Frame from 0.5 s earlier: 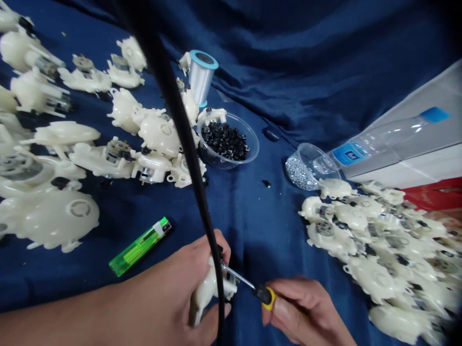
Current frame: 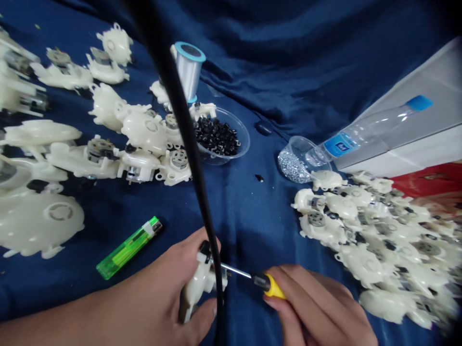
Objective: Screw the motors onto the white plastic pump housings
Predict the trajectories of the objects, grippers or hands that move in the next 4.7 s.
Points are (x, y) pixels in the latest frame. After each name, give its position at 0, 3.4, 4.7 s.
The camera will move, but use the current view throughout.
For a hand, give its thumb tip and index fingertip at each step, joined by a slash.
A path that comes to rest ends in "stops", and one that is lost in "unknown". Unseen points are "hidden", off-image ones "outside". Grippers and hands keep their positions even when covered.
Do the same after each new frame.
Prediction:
yellow-handled screwdriver: (269, 284) (295, 263) (310, 240)
left hand: (219, 295)/(235, 278) (254, 139)/(241, 129) unknown
right hand: (273, 287)/(259, 291) (304, 287)/(303, 253) (306, 247)/(298, 243)

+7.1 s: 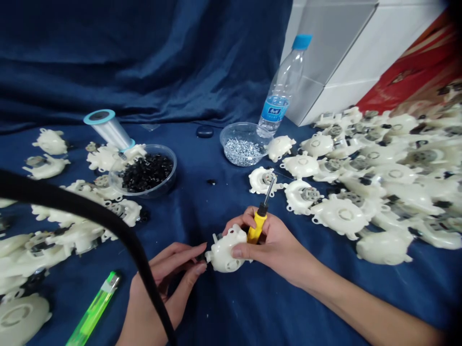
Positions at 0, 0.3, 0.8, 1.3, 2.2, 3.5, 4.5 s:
yellow-handled screwdriver: (259, 220) (262, 219) (266, 223) (272, 236) (272, 227) (231, 226) (249, 274)
white pump housing with motor: (227, 252) (228, 253) (227, 253) (224, 253) (220, 264) (221, 266) (219, 272)
left hand: (203, 261)/(210, 248) (198, 258)/(207, 250) (208, 263)/(203, 242) (205, 260)/(207, 250) (197, 262)/(200, 254) (193, 258)/(205, 256) (193, 264)/(200, 268)
right hand: (228, 254)/(251, 230) (229, 256)/(256, 230) (228, 258)/(259, 232) (221, 265)/(262, 247) (269, 235)/(257, 221) (221, 244)/(218, 244) (272, 279)/(238, 273)

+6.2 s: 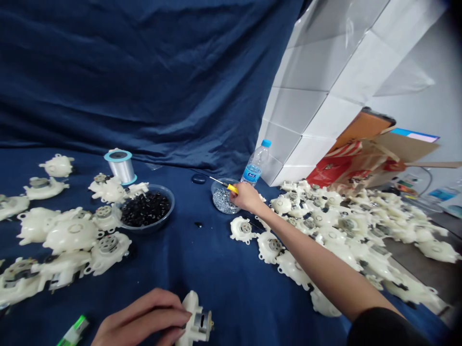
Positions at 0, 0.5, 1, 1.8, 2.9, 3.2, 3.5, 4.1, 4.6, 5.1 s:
yellow-handled screwdriver: (231, 187) (243, 182) (242, 188) (222, 273) (216, 267) (217, 265) (216, 256) (206, 258) (205, 260) (206, 262)
white pump housing with motor: hidden hidden (187, 324) (185, 323) (196, 320) (201, 322) (197, 319) (201, 324) (202, 326) (201, 329)
small black plastic clip: hidden hidden (175, 311) (177, 313) (182, 307) (185, 307) (181, 305) (183, 316) stops
small silver screw: hidden hidden (223, 207) (183, 307) (185, 301) (187, 298) (190, 302) (188, 309) (188, 312) (189, 313)
right hand: (228, 193)/(230, 189) (229, 190)/(230, 188) (223, 206)/(240, 203) (185, 309)/(189, 303) (180, 310)/(219, 286) (189, 298)/(218, 287) (187, 305)/(221, 277) (184, 325)/(195, 292) (184, 323)/(194, 292) (191, 317)/(197, 296)

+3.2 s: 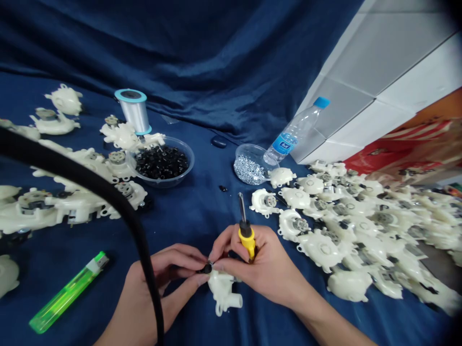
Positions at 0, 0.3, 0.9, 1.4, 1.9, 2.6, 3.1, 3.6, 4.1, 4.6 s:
yellow-handled screwdriver: (247, 237) (248, 228) (236, 227) (235, 229) (235, 232) (239, 229) (241, 233) (264, 273) (271, 273) (281, 276)
white pump housing with motor: (222, 287) (220, 284) (224, 290) (225, 293) (224, 295) (221, 293) (219, 292) (217, 285) (227, 316) (242, 325)
small black plastic clip: (206, 269) (202, 267) (204, 278) (204, 280) (205, 280) (202, 279) (198, 280) (193, 279) (205, 295) (224, 303)
small silver screw: (211, 263) (215, 269) (213, 276) (213, 279) (214, 280) (210, 281) (210, 281) (218, 287) (226, 294) (235, 301)
left hand: (202, 274)/(204, 271) (200, 270)/(206, 264) (202, 278)/(213, 278) (204, 281)/(214, 280) (204, 282)/(215, 283) (204, 279)/(212, 282) (199, 279)/(209, 283) (194, 280)/(206, 284) (209, 289)/(223, 299) (221, 300)/(238, 296)
right hand: (212, 264)/(246, 260) (214, 273)/(252, 251) (209, 291)/(221, 260) (209, 289)/(220, 260) (216, 284)/(224, 266) (207, 288)/(234, 254) (210, 278)/(238, 252) (215, 317)/(253, 295) (223, 309)/(259, 297) (237, 306)/(274, 301)

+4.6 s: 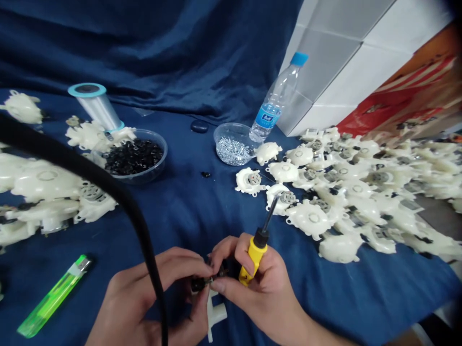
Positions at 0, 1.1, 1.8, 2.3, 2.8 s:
yellow-handled screwdriver: (256, 251) (256, 248) (268, 293) (267, 291) (270, 297)
small black plastic clip: (197, 284) (196, 310) (193, 315) stops
small silver screw: (209, 281) (208, 306) stops
left hand: (197, 282)/(210, 276) (201, 309)/(206, 286) (204, 309)/(214, 303) (202, 318)/(206, 305) (201, 315)/(210, 298)
right hand: (210, 286)/(250, 275) (215, 293)/(241, 281) (279, 294)/(268, 286) (268, 296)/(260, 285) (277, 295)/(268, 282)

